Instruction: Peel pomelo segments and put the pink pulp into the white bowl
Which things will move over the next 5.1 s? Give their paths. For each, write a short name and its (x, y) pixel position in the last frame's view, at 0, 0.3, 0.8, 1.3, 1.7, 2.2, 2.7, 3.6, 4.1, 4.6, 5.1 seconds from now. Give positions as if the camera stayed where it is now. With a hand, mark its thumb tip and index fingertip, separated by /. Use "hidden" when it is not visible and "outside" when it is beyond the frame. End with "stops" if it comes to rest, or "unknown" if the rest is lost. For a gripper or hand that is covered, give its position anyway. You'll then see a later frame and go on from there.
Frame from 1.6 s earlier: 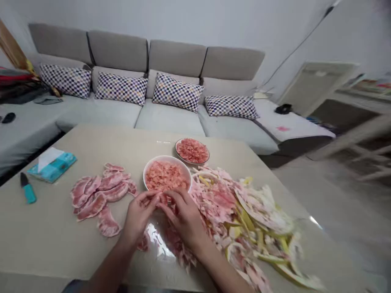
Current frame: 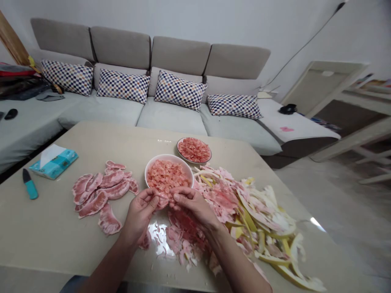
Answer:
small pink pomelo pulp piece: (162, 200) (156, 197) (163, 205) (159, 205) (158, 205) (157, 207) (159, 206) (157, 208) (156, 210) (154, 206) (152, 204)
left hand: (163, 197)/(158, 193) (158, 194)/(154, 190) (168, 202)/(168, 200) (165, 203)/(167, 204) (166, 203)/(170, 200) (164, 205)/(168, 207) (166, 205)/(169, 205) (165, 206)/(169, 206) (160, 206)/(167, 210) (160, 203)/(164, 205) (159, 202)/(161, 203)
right hand: (174, 197)/(171, 193) (180, 191)/(180, 186) (172, 201)/(171, 195) (169, 202)/(169, 196) (170, 203)/(169, 198) (169, 205)/(167, 200) (171, 208)/(168, 203) (172, 208)/(167, 204) (170, 204)/(166, 202) (168, 209)/(166, 197) (167, 202)/(168, 198)

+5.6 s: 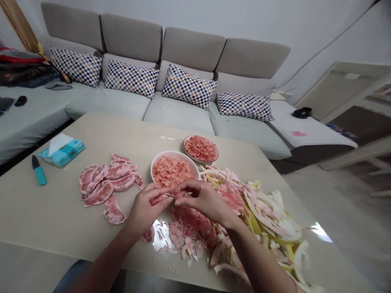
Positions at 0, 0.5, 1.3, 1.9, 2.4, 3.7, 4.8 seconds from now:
small pink pomelo pulp piece: (162, 197) (160, 201) (162, 207) (159, 198) (160, 200) (168, 175) hidden
left hand: (171, 197)/(173, 190) (168, 195)/(168, 200) (171, 193)/(167, 205) (170, 197)/(172, 196) (171, 197)/(174, 196) (182, 178)/(176, 175) (184, 213)/(183, 191)
right hand: (174, 202)/(175, 195) (175, 200)/(174, 199) (175, 198)/(169, 198) (175, 196)/(173, 201) (176, 197)/(174, 203) (212, 215)/(207, 215) (201, 208)/(198, 204)

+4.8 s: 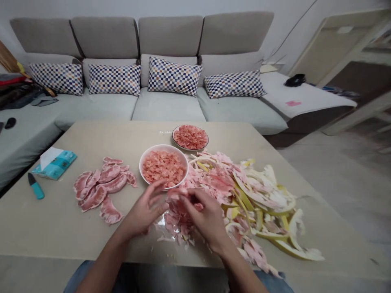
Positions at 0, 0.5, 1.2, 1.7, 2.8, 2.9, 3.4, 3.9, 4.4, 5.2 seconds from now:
pink pomelo segment with membrane: (144, 232) (144, 232) (144, 232) (144, 232) (132, 218) (130, 216) (138, 212) (121, 230) (135, 278) (164, 236)
left hand: (167, 203)/(166, 182) (156, 210)/(156, 215) (155, 162)/(161, 158) (144, 201)/(149, 197) unknown
right hand: (184, 195)/(182, 192) (164, 214)/(165, 215) (177, 172)/(170, 168) (168, 176)/(163, 171) (168, 176)/(170, 167) (157, 196)/(159, 186) (147, 217)/(150, 206) (135, 237)/(135, 227) (150, 279)/(147, 267) (191, 232)/(185, 233)

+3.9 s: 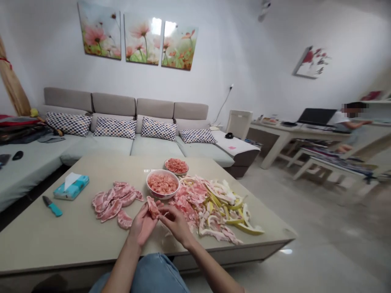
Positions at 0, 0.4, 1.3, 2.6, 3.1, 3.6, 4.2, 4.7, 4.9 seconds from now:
pink pomelo segment with membrane: (153, 208) (175, 213) (184, 198) (178, 194) (166, 196) (175, 191) (191, 196) (190, 196) (182, 196)
left hand: (150, 204)/(153, 199) (162, 206)/(170, 204) (168, 197)/(174, 194) (182, 198)/(178, 198) (159, 196)/(162, 192) (168, 192)/(170, 189) (190, 199)/(188, 198) (187, 201)/(182, 196) (175, 201)/(173, 196)
right hand: (159, 215)/(158, 211) (175, 220)/(172, 217) (190, 202)/(188, 203) (180, 183)/(175, 182) (173, 180)/(169, 180) (180, 201)/(176, 197) (197, 205)/(195, 208) (195, 200)/(193, 205) (198, 201)/(195, 206)

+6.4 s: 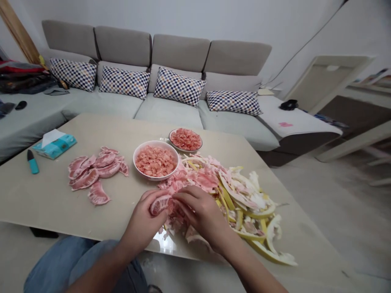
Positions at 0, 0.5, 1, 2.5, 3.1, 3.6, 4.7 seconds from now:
pink pomelo segment with membrane: (161, 204) (165, 207) (164, 210) (163, 211) (165, 213) (165, 219) (170, 219)
left hand: (170, 209)/(169, 191) (173, 212)/(174, 195) (169, 217)/(174, 199) (171, 222)/(174, 202) (175, 225)/(177, 204) (172, 232)/(180, 211) (179, 234)/(181, 211)
right hand: (179, 200)/(172, 198) (190, 190)/(183, 190) (177, 212)/(175, 213) (173, 217)/(176, 220) (179, 218)/(180, 219) (175, 224)/(178, 227) (191, 223)/(188, 229)

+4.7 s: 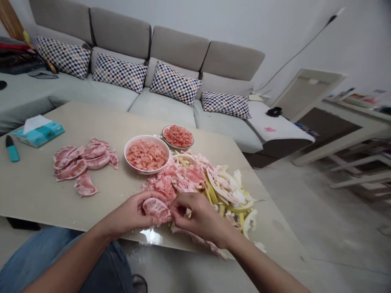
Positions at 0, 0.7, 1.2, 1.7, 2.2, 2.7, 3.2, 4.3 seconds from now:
pink pomelo segment with membrane: (156, 209) (159, 196) (156, 193) (148, 195) (147, 191) (146, 188) (149, 194) (153, 198)
left hand: (164, 222)/(168, 201) (154, 199)/(159, 183) (159, 200)/(163, 188) (145, 182)/(149, 190) (144, 183)/(148, 177) (146, 185)/(150, 177) (150, 189)/(154, 181) (157, 197)/(161, 188)
right hand: (177, 213)/(173, 218) (170, 194)/(167, 195) (166, 189)/(164, 198) (164, 212)/(159, 223) (168, 206)/(161, 197) (156, 199)/(151, 192) (151, 202)/(151, 205) (171, 202)/(172, 206)

